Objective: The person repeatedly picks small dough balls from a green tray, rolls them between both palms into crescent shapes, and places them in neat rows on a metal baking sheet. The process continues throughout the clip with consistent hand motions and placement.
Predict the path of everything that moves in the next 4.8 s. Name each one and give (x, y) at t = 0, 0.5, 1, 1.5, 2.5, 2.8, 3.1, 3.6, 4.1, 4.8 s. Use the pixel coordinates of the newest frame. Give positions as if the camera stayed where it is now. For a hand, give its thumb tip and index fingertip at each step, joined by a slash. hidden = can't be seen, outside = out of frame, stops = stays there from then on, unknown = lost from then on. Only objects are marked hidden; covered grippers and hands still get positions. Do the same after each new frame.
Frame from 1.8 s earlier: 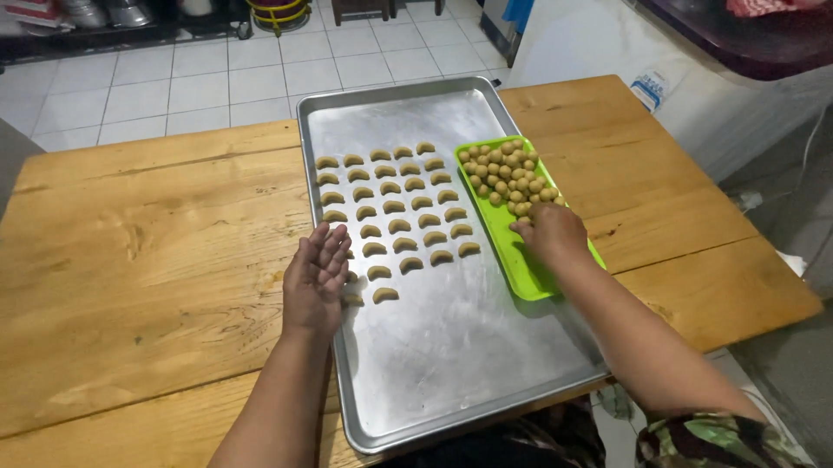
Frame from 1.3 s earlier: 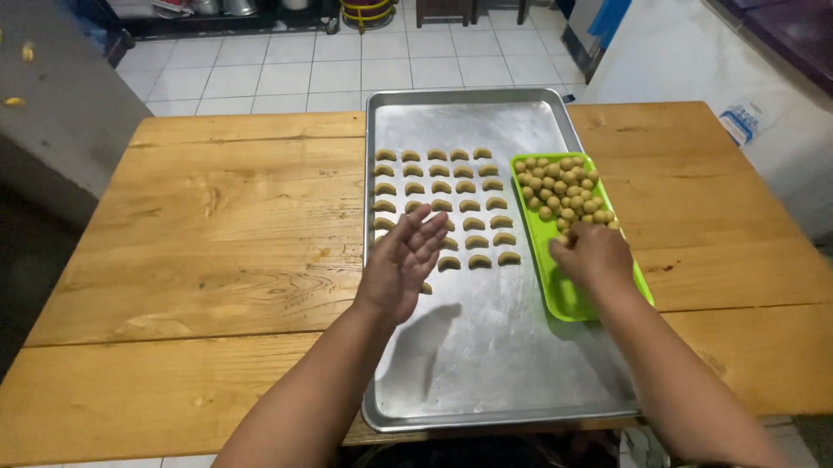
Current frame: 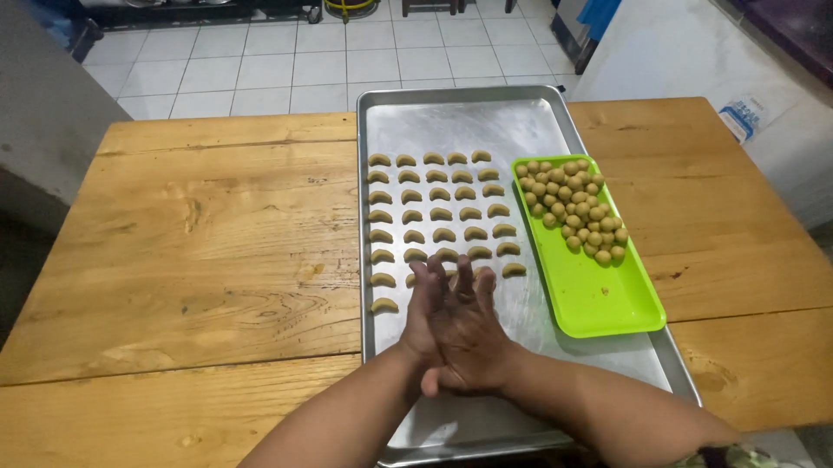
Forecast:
small dough piece: hidden hidden hidden hidden hidden hidden hidden hidden (446, 309) (454, 289)
left hand: (409, 249)/(493, 241) (405, 249)/(497, 237) (405, 251)/(492, 249) (389, 248)/(479, 250) (389, 282)/(490, 229) (387, 270)/(486, 221) (386, 269)/(487, 221) (392, 258)/(486, 235) (381, 259)/(442, 240) (407, 255)/(423, 225)
right hand: (425, 395)/(431, 279) (452, 305)/(485, 213) (426, 371)/(425, 259) (432, 371)/(447, 253) (431, 372)/(455, 251) (432, 299)/(482, 220) (441, 307)/(485, 213) (421, 357)/(449, 247) (441, 325)/(443, 299) (454, 285)/(453, 278)

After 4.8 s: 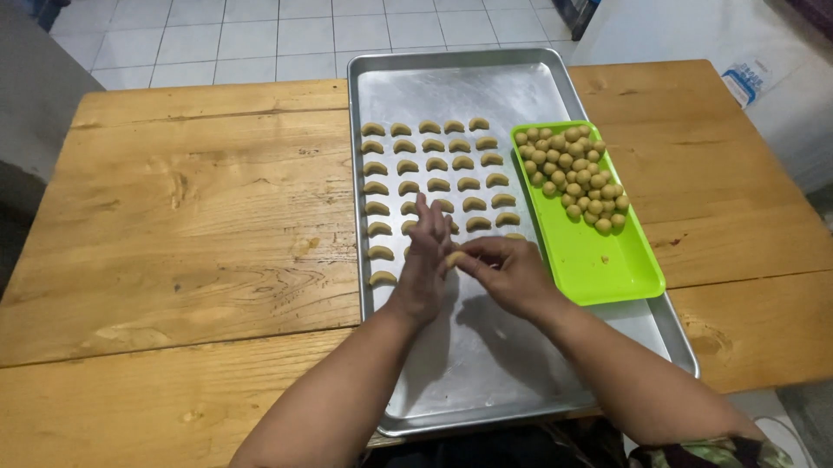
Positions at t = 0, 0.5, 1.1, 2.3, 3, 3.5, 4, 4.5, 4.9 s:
left hand: (406, 225)/(421, 195) (363, 201)/(388, 189) (368, 203)/(392, 191) (480, 229)/(493, 225) (459, 218)/(537, 225) (375, 313)/(442, 203) (441, 220)/(526, 216) (442, 221)/(528, 212) (442, 239)/(521, 220)
right hand: (454, 256)/(453, 249) (457, 272)/(456, 261) (464, 275)/(461, 266) (586, 229)/(593, 232) (483, 272)/(490, 209) (469, 336)/(494, 223) (460, 319)/(510, 211) (475, 355)/(497, 234) (477, 317)/(506, 214)

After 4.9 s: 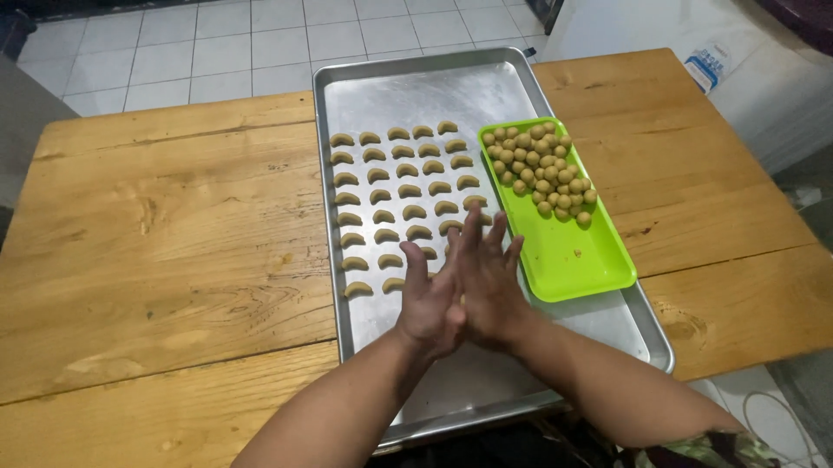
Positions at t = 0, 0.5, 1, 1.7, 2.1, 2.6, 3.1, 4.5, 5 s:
small dough piece: hidden hidden hidden hidden hidden (461, 295) (475, 296) (459, 269) (466, 267)
left hand: (403, 250)/(483, 224) (400, 252)/(489, 200) (404, 243)/(456, 241) (403, 251)/(477, 234) (406, 294)/(477, 207) (390, 240)/(460, 227) (459, 256)/(467, 220) (398, 217)/(406, 205) (430, 222)/(443, 212)
right hand: (447, 323)/(471, 218) (453, 324)/(480, 208) (433, 379)/(447, 259) (436, 378)/(451, 247) (435, 332)/(463, 216) (459, 311)/(458, 288) (473, 301)/(463, 293) (463, 278)/(465, 271) (572, 225)/(588, 219)

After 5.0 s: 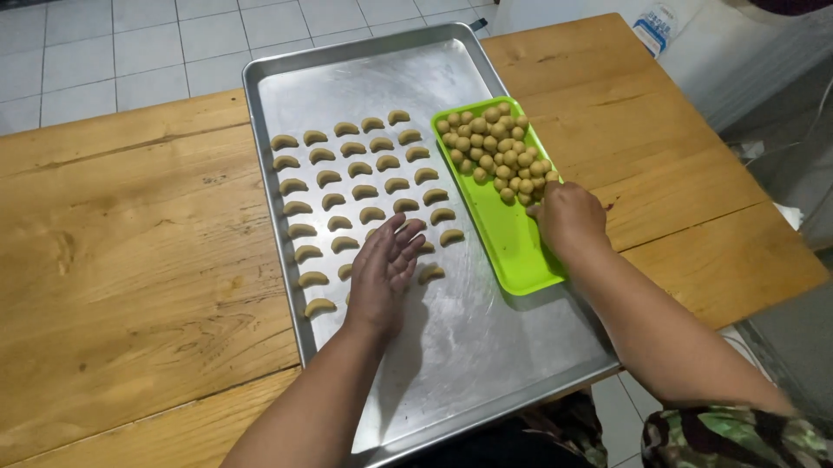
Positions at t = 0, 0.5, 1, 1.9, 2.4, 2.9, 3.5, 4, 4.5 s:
left hand: (386, 230)/(401, 215) (391, 240)/(435, 228) (339, 255)/(438, 217) (349, 251)/(449, 207) (370, 285)/(441, 206) (365, 262)/(442, 229) (366, 268)/(444, 229) (357, 304)/(435, 204) (338, 251)/(418, 225)
right hand: (537, 209)/(552, 200) (413, 299)/(402, 284) (406, 294)/(415, 218) (402, 416)/(401, 265) (399, 312)/(438, 214) (408, 331)/(432, 217) (418, 315)/(452, 194) (408, 390)/(410, 245) (428, 323)/(431, 271)

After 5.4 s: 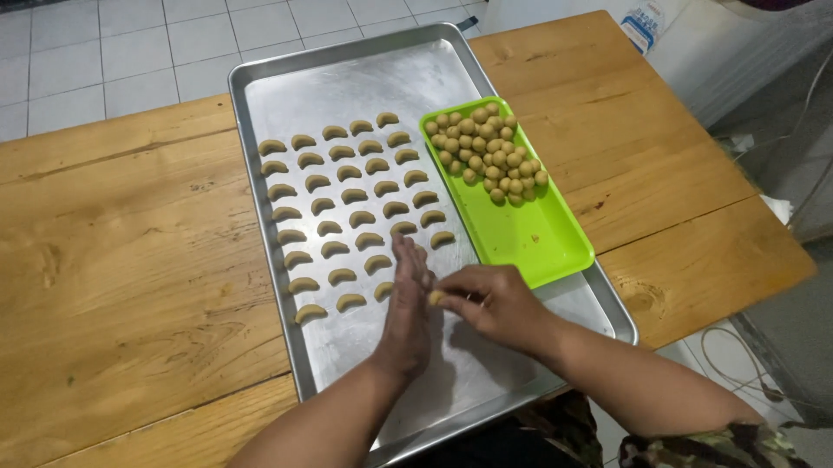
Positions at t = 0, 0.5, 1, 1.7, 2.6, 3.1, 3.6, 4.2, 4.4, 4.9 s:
small dough piece: (436, 298) (447, 263) (446, 260) (453, 265) stops
left hand: (402, 271)/(397, 233) (359, 244)/(371, 223) (370, 243)/(379, 225) (371, 239)/(380, 222) (352, 275)/(426, 223) (338, 261)/(424, 208) (370, 265)/(452, 229) (355, 266)/(415, 257) (370, 270)/(418, 259) (360, 269)/(421, 235)
right hand: (435, 302)/(431, 290) (449, 268)/(453, 260) (450, 269)/(451, 262) (481, 216)/(478, 201) (382, 413)/(372, 268) (385, 319)/(430, 214) (395, 366)/(421, 232) (425, 332)/(449, 210) (395, 422)/(397, 279) (398, 349)/(429, 232)

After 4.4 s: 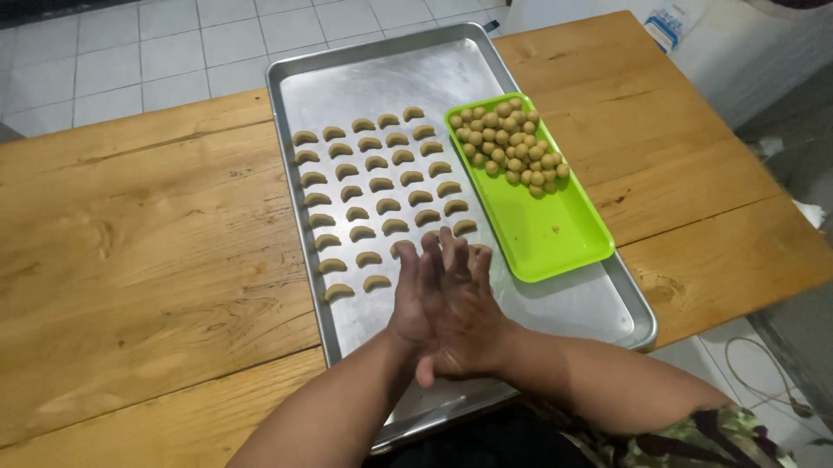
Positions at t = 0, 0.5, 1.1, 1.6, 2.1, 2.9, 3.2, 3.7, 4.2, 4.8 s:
small dough piece: hidden hidden hidden hidden (447, 291) (471, 282) (479, 279) (482, 276) (485, 272) (489, 272)
left hand: (401, 247)/(448, 237) (392, 247)/(449, 218) (381, 246)/(452, 235) (403, 273)/(470, 190) (373, 246)/(449, 222) (432, 247)/(439, 218) (420, 235)/(426, 211) (405, 228)/(419, 218) (410, 229)/(424, 221) (418, 230)/(432, 225)
right hand: (420, 394)/(425, 259) (424, 326)/(455, 217) (430, 385)/(432, 253) (432, 311)/(461, 190) (446, 307)/(446, 284) (460, 311)/(448, 300) (485, 283)/(482, 270) (489, 279)/(486, 270) (491, 282)/(489, 264) (524, 287)/(532, 281)

